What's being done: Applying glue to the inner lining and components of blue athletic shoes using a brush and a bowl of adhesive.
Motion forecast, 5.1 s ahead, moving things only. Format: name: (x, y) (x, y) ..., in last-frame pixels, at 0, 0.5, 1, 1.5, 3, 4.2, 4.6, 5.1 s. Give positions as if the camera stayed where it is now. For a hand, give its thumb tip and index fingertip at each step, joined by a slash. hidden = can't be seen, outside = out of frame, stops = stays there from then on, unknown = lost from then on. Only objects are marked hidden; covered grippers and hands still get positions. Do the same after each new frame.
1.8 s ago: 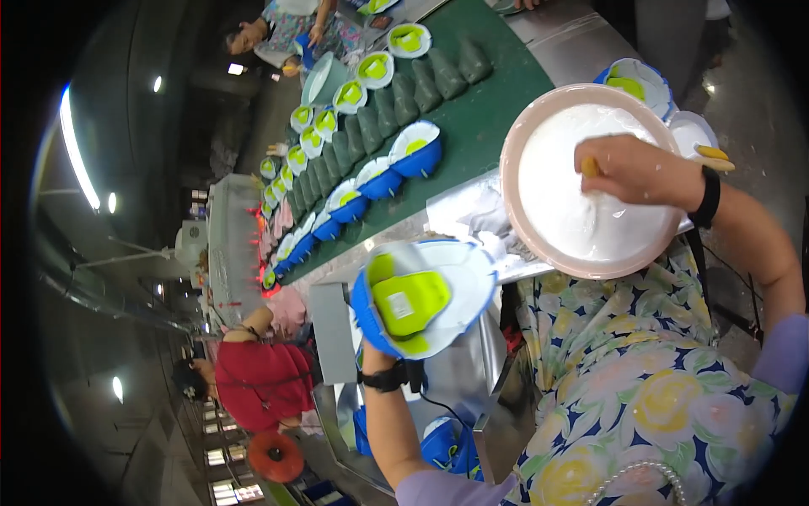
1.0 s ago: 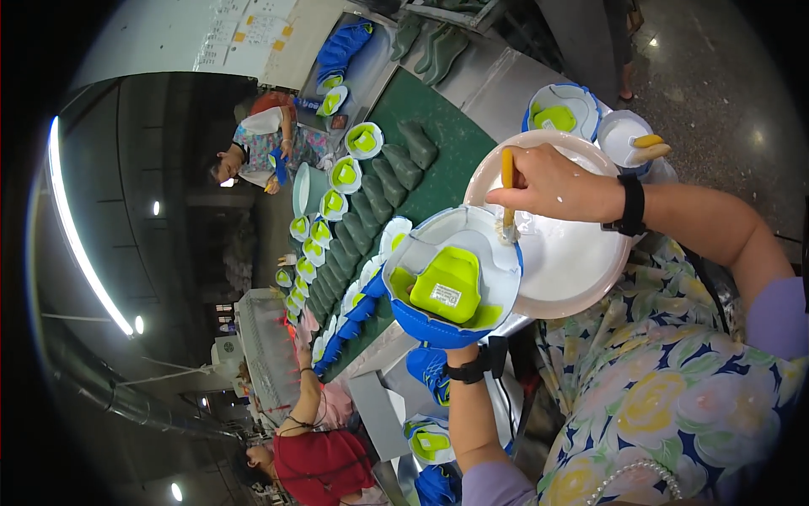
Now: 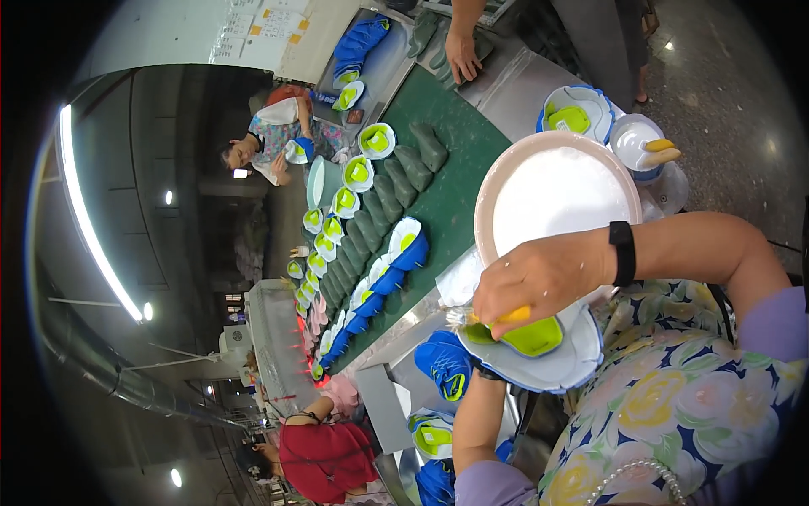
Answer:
yellow-handled glue brush: (493, 316) (512, 234) (527, 258) (522, 197) (536, 213) (524, 227) (502, 317) (531, 229)
blue shoe upper with lime tongue: (531, 342) (515, 307) (492, 312) (429, 265) (416, 243) stops
blue shoe upper with lime tongue: (444, 363) (444, 363) (444, 363) (444, 363) (412, 352) (455, 278) (532, 340) (520, 308)
left hand: (477, 293)/(501, 274) (457, 295)/(480, 273) (445, 307)/(454, 287) (424, 277)/(425, 269) (378, 367)/(380, 353) (439, 305)/(423, 290) (498, 300)/(517, 285) (475, 315)/(486, 289)
right hand: (500, 327)/(494, 308) (506, 245)/(510, 226) (528, 273)/(522, 258) (520, 204)/(529, 192) (536, 223)/(535, 207) (513, 238)/(523, 221) (505, 326)/(499, 308) (526, 242)/(530, 224)

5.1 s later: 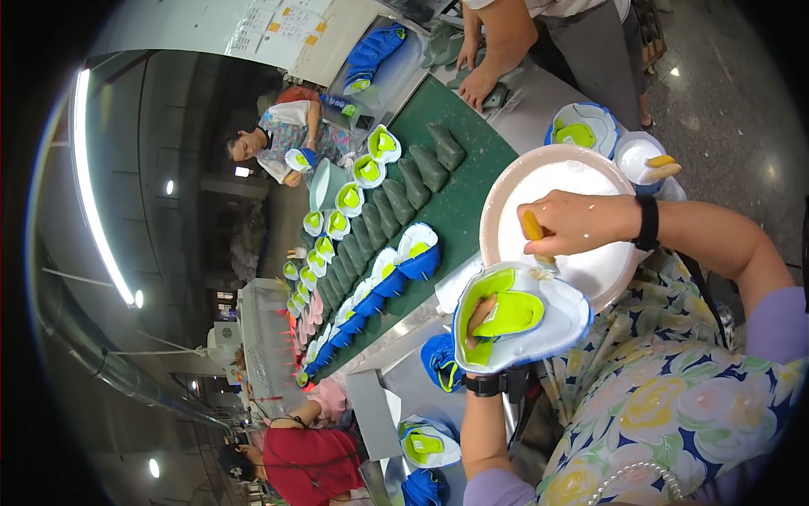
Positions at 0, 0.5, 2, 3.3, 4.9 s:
yellow-handled glue brush: (536, 235) (545, 261) (559, 226) (531, 253) (543, 244)
blue shoe upper with lime tongue: (521, 315) (507, 313) (425, 235) stops
blue shoe upper with lime tongue: (442, 362) (442, 362) (439, 357) (463, 285) (504, 309)
left hand: (474, 321)/(487, 296) (463, 299)/(465, 286) (431, 358)/(423, 347) (443, 303)/(422, 283) (455, 299)/(467, 280)
right hand: (531, 247)/(535, 231) (545, 273)/(543, 258) (560, 236)/(562, 221) (522, 254)/(536, 243) (538, 258)/(541, 241)

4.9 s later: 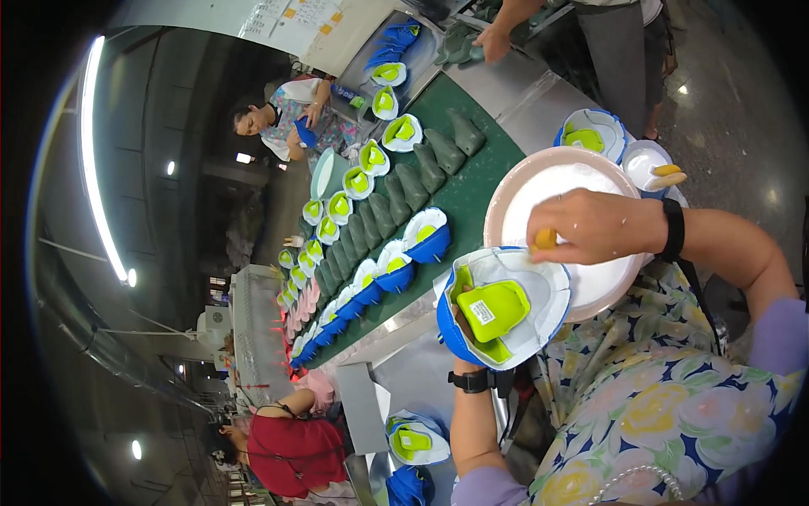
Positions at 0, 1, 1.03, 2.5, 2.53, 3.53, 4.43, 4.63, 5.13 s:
yellow-handled glue brush: (545, 243) (597, 219) (596, 222) (559, 246) (557, 246) (555, 241) (575, 194) (534, 190) (550, 186)
blue shoe upper with lime tongue: (503, 306) (436, 199) (438, 203) (443, 218) stops
blue shoe upper with lime tongue: hidden (402, 397) (402, 397) (478, 332) (485, 334) (526, 359) (395, 343) (475, 310) (509, 244)
left hand: (450, 297)/(463, 279) (466, 218)/(443, 215) (466, 223)/(443, 219) (467, 393)/(466, 377) (465, 392)/(463, 377) (514, 377)/(515, 368) (382, 344)/(375, 337) (426, 317)/(424, 304) (443, 285)/(423, 261)
right hand: (539, 256)/(543, 240) (596, 211)/(602, 204) (596, 212)/(601, 205) (551, 251)/(560, 240) (550, 255)/(558, 243) (550, 248)/(556, 235) (570, 204)/(572, 190) (533, 204)/(533, 189) (540, 187)/(555, 175)

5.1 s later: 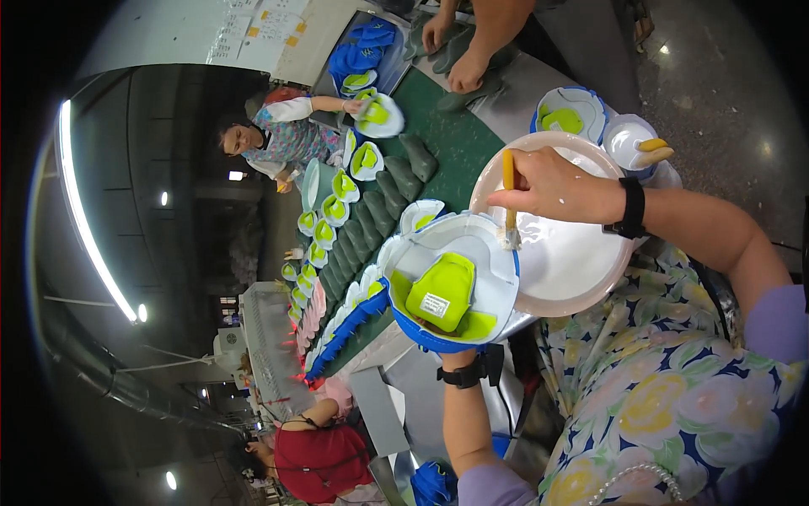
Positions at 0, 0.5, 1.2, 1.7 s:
yellow-handled glue brush: (509, 199) (513, 251) (484, 284) (504, 236)
blue shoe upper with lime tongue: (454, 281) (450, 284) (526, 324) (500, 315)
left hand: (419, 303)/(401, 279) (431, 297)/(407, 281) (486, 302)/(497, 281) (449, 313)/(453, 290)
right hand: (497, 203)/(515, 184) (499, 248)/(515, 241) (487, 304)/(485, 287) (499, 257)/(503, 241)

